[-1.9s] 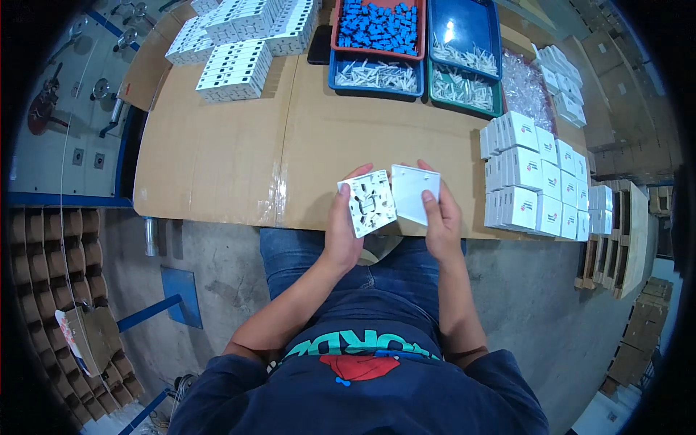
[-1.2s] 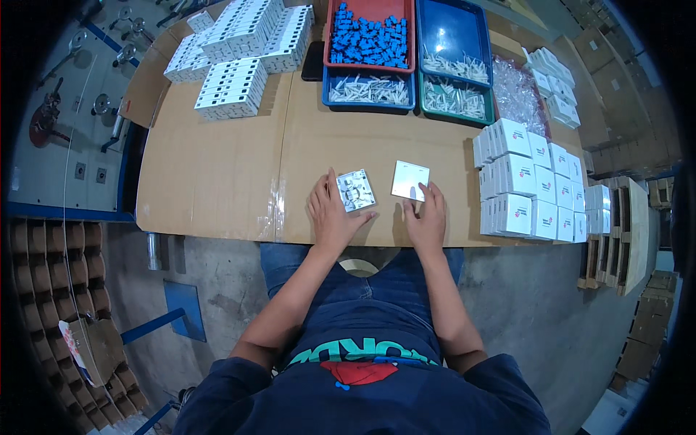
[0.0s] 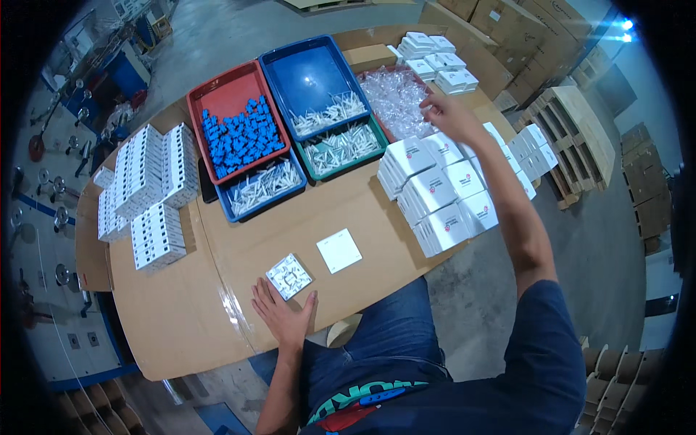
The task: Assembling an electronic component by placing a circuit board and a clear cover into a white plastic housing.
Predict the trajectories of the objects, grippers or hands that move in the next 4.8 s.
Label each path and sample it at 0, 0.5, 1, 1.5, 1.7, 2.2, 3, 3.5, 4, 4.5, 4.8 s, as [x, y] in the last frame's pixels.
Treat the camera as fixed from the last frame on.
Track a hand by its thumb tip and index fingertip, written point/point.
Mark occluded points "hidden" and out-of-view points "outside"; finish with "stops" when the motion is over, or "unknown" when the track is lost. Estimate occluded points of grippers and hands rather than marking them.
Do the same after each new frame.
small clear plastic bag: hidden hidden hidden hidden [390, 67] [391, 160] [351, 276] [343, 280] [338, 283] [329, 298] [333, 306]
left hand: [311, 297]/[265, 279] [310, 303]/[263, 284] [313, 304]/[266, 287] [314, 301]/[266, 285] [314, 301]/[263, 285] [339, 259]/[337, 248] [328, 281]/[327, 282] [350, 291]/[340, 286] [333, 289]/[327, 288] [322, 293]/[317, 297] [320, 291]/[335, 298]
right hand: [422, 112]/[420, 109] [394, 79]/[395, 77] [381, 77]/[386, 75] [383, 71]/[386, 69] [390, 67]/[391, 66] [402, 156]/[394, 150] [366, 274]/[362, 272] [353, 280]/[349, 280] [346, 282]/[348, 280] [342, 308]/[334, 302] [340, 306]/[335, 299]

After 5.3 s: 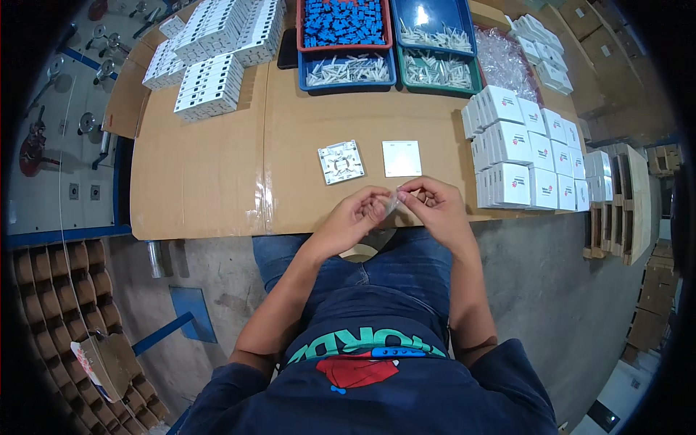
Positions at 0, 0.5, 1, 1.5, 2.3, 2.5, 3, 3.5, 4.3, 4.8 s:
small clear plastic bag: [391, 203] [386, 200] [382, 206] [370, 209] [363, 200] [363, 204] [345, 201] [347, 190] [351, 196] [359, 198]
small white wall plug: hidden hidden hidden hidden hidden hidden hidden [394, 141] [366, 187] hidden
left hand: [388, 199]/[394, 211] [378, 199]/[388, 201] [381, 215]/[382, 183] [378, 214]/[377, 189] [375, 208]/[364, 182] [375, 211]/[365, 189] [361, 203]/[351, 184] [365, 193]/[351, 171] [368, 201]/[356, 175] [366, 206]/[364, 177]
right hand: [400, 198]/[399, 193] [398, 193]/[397, 193] [388, 199]/[382, 197] [386, 199]/[378, 196] [430, 110]/[427, 106] [437, 83]/[438, 79] [431, 76]/[430, 69] [398, 140]/[400, 131] [370, 189]/[368, 183] [363, 199]/[356, 198]

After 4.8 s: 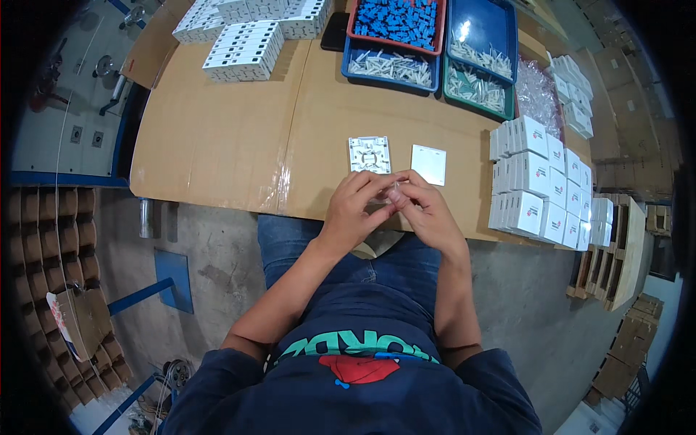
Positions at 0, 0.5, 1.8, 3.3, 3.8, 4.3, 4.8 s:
small clear plastic bag: [386, 196] [378, 191] [352, 174] [360, 183] [353, 177] stops
left hand: [391, 206]/[396, 176] [382, 201]/[384, 174] [361, 179]/[350, 156] [368, 190]/[367, 164] [361, 181]/[354, 159] [357, 183]/[352, 161] [357, 188]/[352, 165]
right hand: [391, 198]/[383, 196] [384, 191]/[385, 190] [420, 71]/[424, 72] [372, 174]/[371, 174] [416, 130]/[412, 127] [465, 59]/[466, 59] [457, 59]/[458, 59]

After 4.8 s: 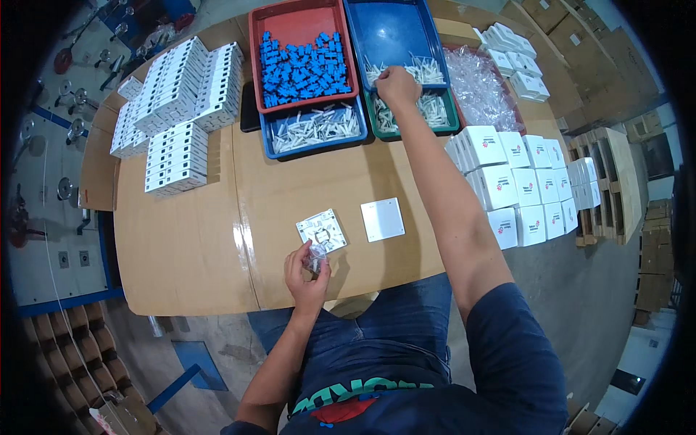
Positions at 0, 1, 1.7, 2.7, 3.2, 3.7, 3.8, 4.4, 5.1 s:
left hand: [323, 261]/[310, 243] [328, 256]/[315, 236] [337, 261]/[327, 238] [330, 259]/[317, 242] stops
right hand: [381, 82]/[382, 81] [360, 217]/[360, 208] [338, 251]/[340, 249] [398, 109]/[399, 101] [395, 110]/[395, 110] [396, 109]/[397, 108] [396, 110]/[396, 109] [393, 107]/[395, 105] [397, 106]/[400, 104]

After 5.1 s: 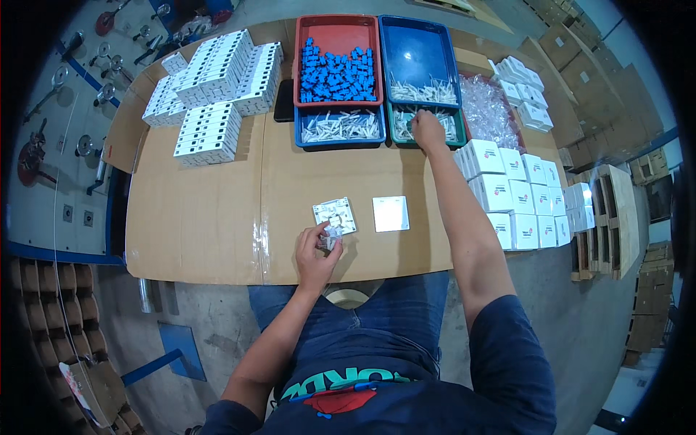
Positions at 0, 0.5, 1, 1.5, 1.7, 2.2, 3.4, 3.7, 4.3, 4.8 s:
small clear plastic bag: [329, 237] [326, 239] [333, 242] [339, 246] [339, 247] [344, 249] [311, 237] stops
small white wall plug: hidden [421, 118] [364, 226] [348, 239] hidden hidden hidden hidden hidden hidden
small white screw: hidden hidden hidden hidden hidden hidden hidden hidden [347, 113] [351, 167]
left hand: [337, 242]/[328, 224] [335, 241]/[325, 224] [341, 243]/[333, 222] [347, 252]/[340, 229] [348, 253]/[340, 230] [353, 258]/[344, 233] [324, 238]/[311, 222] stops
right hand: [413, 120]/[416, 119] [420, 119]/[422, 117] [369, 222]/[373, 220] [354, 238]/[357, 236] [350, 244]/[353, 240] [356, 244]/[354, 239] [358, 173]/[360, 169] [362, 121]/[362, 119] [354, 120]/[355, 118] [358, 167]/[354, 164]

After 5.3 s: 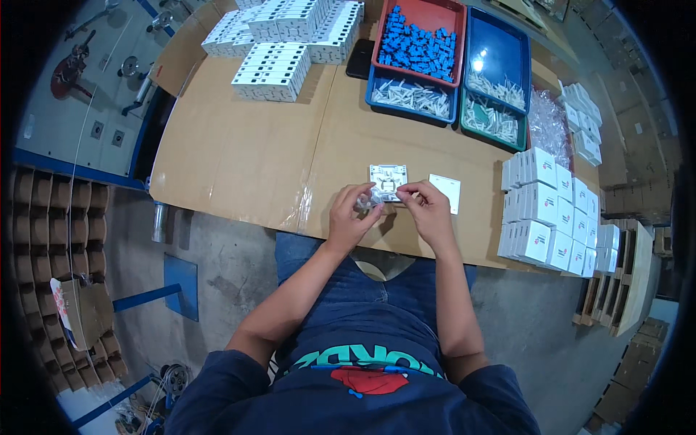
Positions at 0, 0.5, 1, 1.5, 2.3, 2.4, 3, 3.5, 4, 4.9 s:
small clear plastic bag: [368, 200] [379, 209] [381, 204] [395, 198] [403, 195] [402, 197] [403, 193] [404, 193] [398, 203] [396, 202]
left hand: [378, 205]/[370, 184] [388, 218]/[382, 194] [386, 213]/[380, 191] [386, 210]/[386, 187] [395, 217]/[393, 199] [395, 218]/[393, 200] [393, 212]/[391, 198] [392, 209]/[390, 197] [386, 211]/[385, 200] [386, 210]/[386, 202]
right hand: [403, 193]/[401, 189] [394, 202]/[397, 199] [399, 203]/[399, 192] [407, 214]/[407, 203] [413, 209]/[414, 202] [413, 210]/[414, 202] [413, 207]/[418, 200] [406, 211]/[413, 202] [401, 215]/[401, 205] [396, 220]/[400, 212]

